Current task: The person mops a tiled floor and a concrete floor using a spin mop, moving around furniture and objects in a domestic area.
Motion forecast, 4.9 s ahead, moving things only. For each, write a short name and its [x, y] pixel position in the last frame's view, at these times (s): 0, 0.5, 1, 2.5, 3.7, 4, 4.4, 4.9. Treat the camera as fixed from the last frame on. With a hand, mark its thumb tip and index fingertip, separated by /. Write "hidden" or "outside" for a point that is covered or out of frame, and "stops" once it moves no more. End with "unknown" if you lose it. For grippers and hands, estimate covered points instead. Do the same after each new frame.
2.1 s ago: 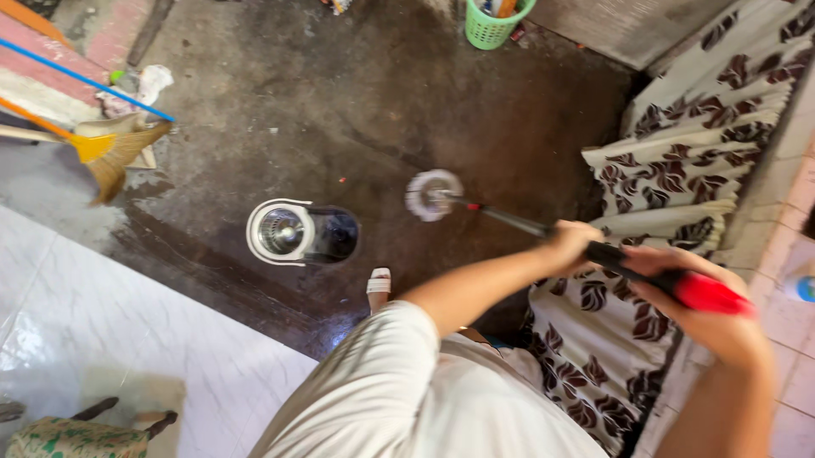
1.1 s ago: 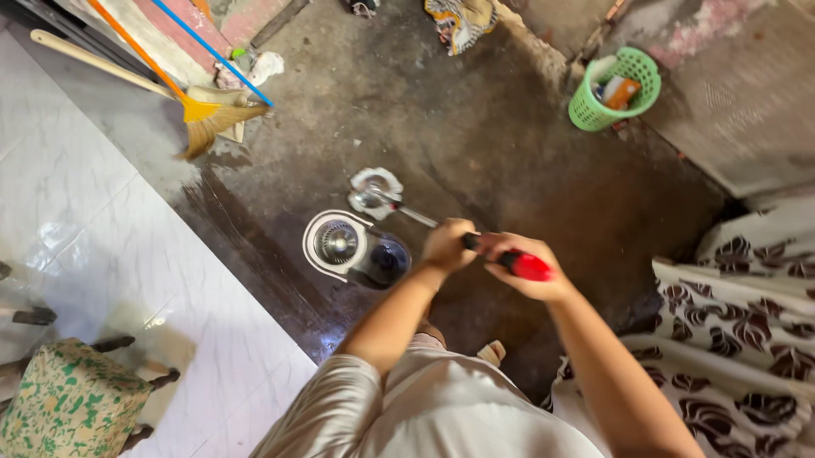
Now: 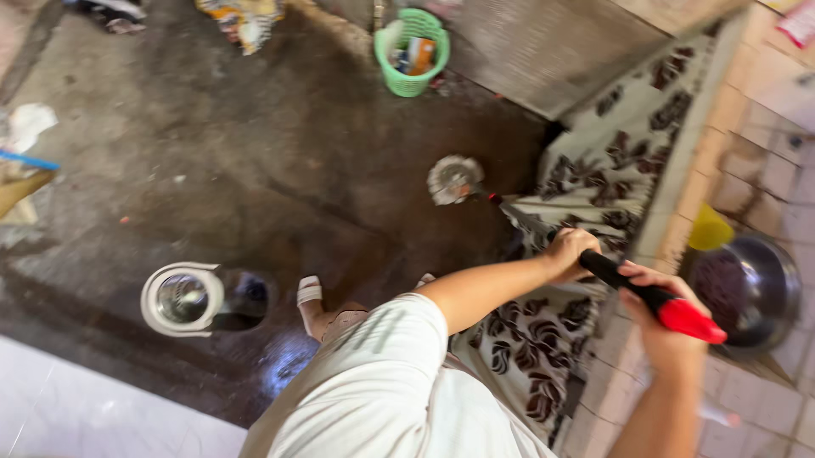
spin mop with red and black handle: [541, 229] [540, 184] [376, 169] [488, 152] [259, 95] [65, 151] [12, 208] outside
left hand: [595, 271]/[594, 255] [550, 224]/[556, 218] [449, 179]/[439, 178] [539, 195]/[535, 177] [305, 103]/[302, 92] [177, 132]/[163, 131] [115, 193]/[80, 190] [74, 128]/[44, 128]
right hand: [623, 294]/[639, 286] [568, 246]/[581, 240] [459, 193]/[460, 179] [565, 204]/[574, 185] [222, 78]/[217, 66] [72, 122]/[56, 110] [62, 183]/[25, 176] [15, 106]/outside

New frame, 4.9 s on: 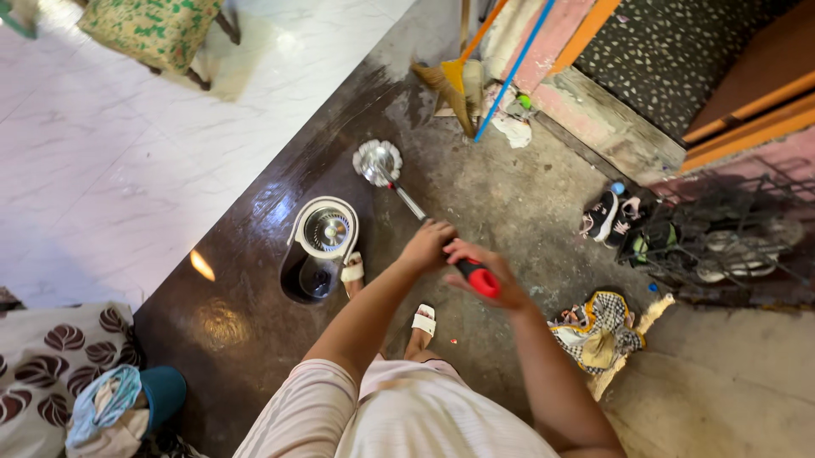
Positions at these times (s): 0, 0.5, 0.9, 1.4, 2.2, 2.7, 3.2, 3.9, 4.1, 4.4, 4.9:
spin mop with red and black handle: [415, 210] [424, 221] [371, 179] [346, 225] outside [441, 264] [429, 237] outside outside [494, 415] [649, 355]
left hand: [454, 257]/[456, 239] [483, 252]/[478, 240] [405, 216]/[397, 195] [396, 251]/[389, 238] [342, 406]/[331, 403] [507, 257]/[501, 249] [471, 252]/[472, 238] [363, 421]/[356, 417] [390, 421]/[377, 420] [555, 374]/[545, 364] [687, 373]/[683, 353]
right hand: [448, 281]/[454, 261] [488, 262]/[491, 256] [408, 226]/[409, 218] [385, 283]/[389, 269] outside [537, 298]/[529, 280] [506, 297]/[496, 284] outside outside [625, 451]/[611, 442] outside/[757, 454]

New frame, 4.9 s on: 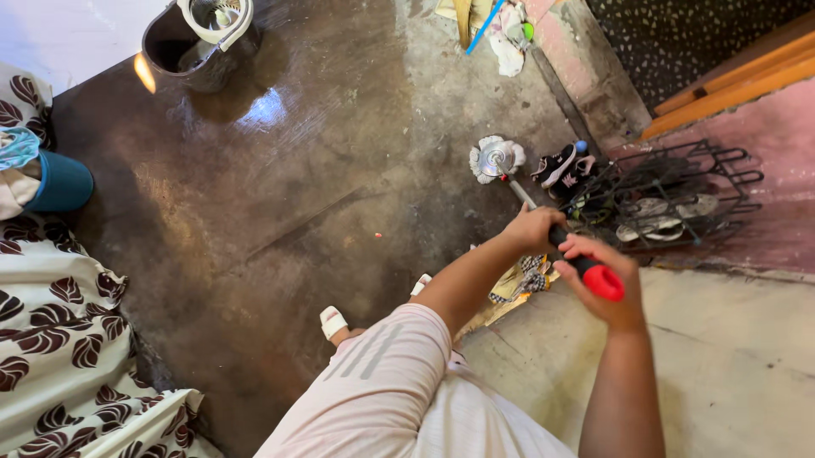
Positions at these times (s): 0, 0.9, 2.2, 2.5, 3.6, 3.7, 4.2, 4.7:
spin mop with red and black handle: [527, 201] [218, 283] [464, 9] outside [511, 141] [510, 134] [514, 93] [485, 200]
left hand: [558, 249]/[562, 232] [294, 264]/[286, 253] [463, 92]/[467, 70] [420, 30]/[422, 7] [490, 220]/[494, 212] [485, 203]/[492, 203] [471, 159]/[474, 155] [417, 242]/[425, 241]
right hand: [560, 266]/[572, 255] [286, 287]/[277, 276] [488, 76]/[497, 63] outside [488, 179]/[506, 174] [488, 169]/[503, 165] [467, 115]/[489, 113] [419, 188]/[430, 200]

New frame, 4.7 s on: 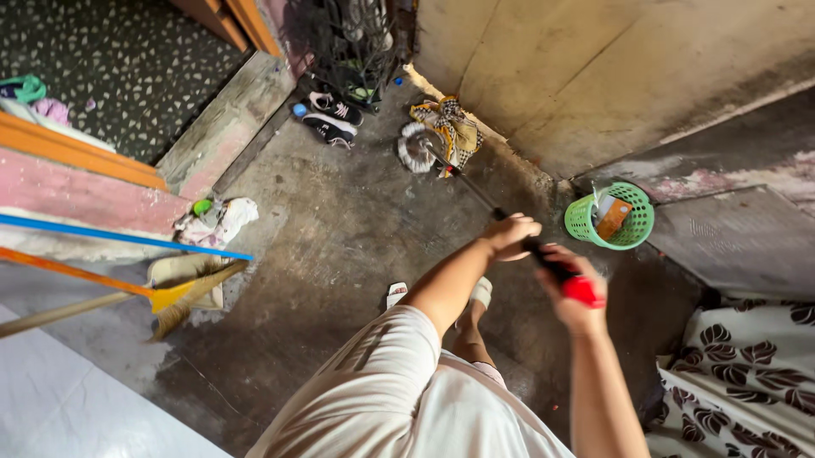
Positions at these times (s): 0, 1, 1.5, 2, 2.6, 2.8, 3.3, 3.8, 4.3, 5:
spin mop with red and black handle: [486, 201] [624, 363] [554, 258] [486, 207] [598, 268] [587, 257] [477, 228] [602, 374] [630, 421] [374, 310]
checkered rag with yellow trim: [450, 130] [450, 130] [450, 130] [406, 112] [397, 113] stops
left hand: [536, 245]/[533, 239] [646, 431]/[649, 420] [549, 306]/[557, 299] [501, 255]/[502, 248] [579, 327]/[583, 322] [573, 311]/[577, 304] [479, 268]/[480, 263] [585, 424]/[600, 420] outside [419, 331]/[416, 327]
right hand: [538, 272]/[550, 258] outside [576, 334]/[594, 328] [524, 285]/[535, 270] [599, 347]/[619, 343] [589, 332]/[608, 323] [508, 311]/[520, 292] outside outside [426, 398]/[431, 373]

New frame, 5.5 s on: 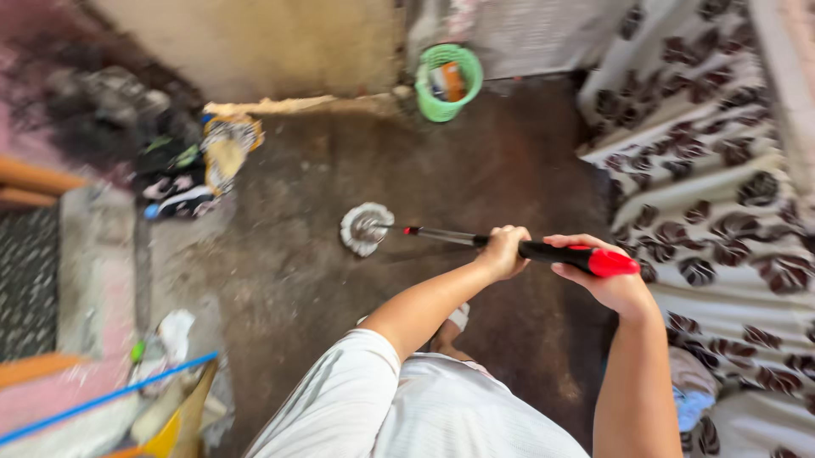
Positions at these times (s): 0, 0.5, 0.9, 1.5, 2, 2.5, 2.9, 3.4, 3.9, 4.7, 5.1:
spin mop with red and black handle: [458, 238] [554, 157] [561, 93] [605, 74] [625, 72] [629, 67] [656, 71] [617, 48] outside outside outside
left hand: [529, 254]/[526, 243] [559, 207]/[570, 199] [570, 156]/[570, 146] [630, 131]/[629, 123] [620, 126]/[615, 121] [647, 116]/[638, 113] [651, 126]/[653, 118] [613, 73]/[604, 67] [464, 2]/outside outside [562, 10]/outside
right hand: [553, 266]/[552, 243] [580, 208]/[594, 193] [591, 140]/[605, 124] [666, 105]/[678, 95] [640, 106]/[654, 97] [698, 95]/[709, 81] [690, 104]/[702, 92] [651, 26]/[659, 15] outside outside outside

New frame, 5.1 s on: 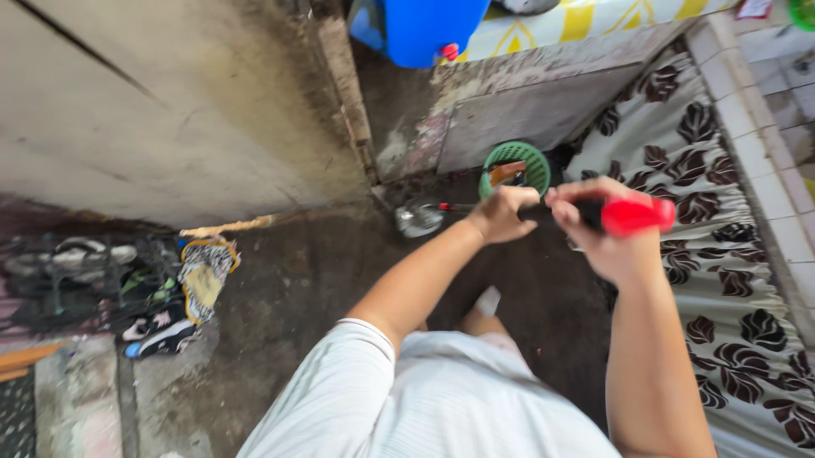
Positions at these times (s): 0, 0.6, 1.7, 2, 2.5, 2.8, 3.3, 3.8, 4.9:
spin mop with red and black handle: [528, 211] [505, 241] [466, 301] [447, 300] [419, 343] [430, 372] [436, 323] [420, 321] [411, 349]
left hand: [533, 224]/[535, 208] [541, 265]/[532, 264] [509, 335]/[501, 333] [482, 340]/[482, 333] [450, 381]/[442, 378] [446, 398]/[454, 397] [439, 361]/[443, 354] [425, 375]/[425, 367] [415, 390]/[416, 383]
right hand: [556, 207]/[564, 197] [555, 292]/[561, 284] [522, 373]/[525, 371] [490, 381]/[490, 377] [441, 437]/[448, 437] outside [417, 409]/[425, 410] [405, 406]/[411, 408] [389, 425]/[401, 426]

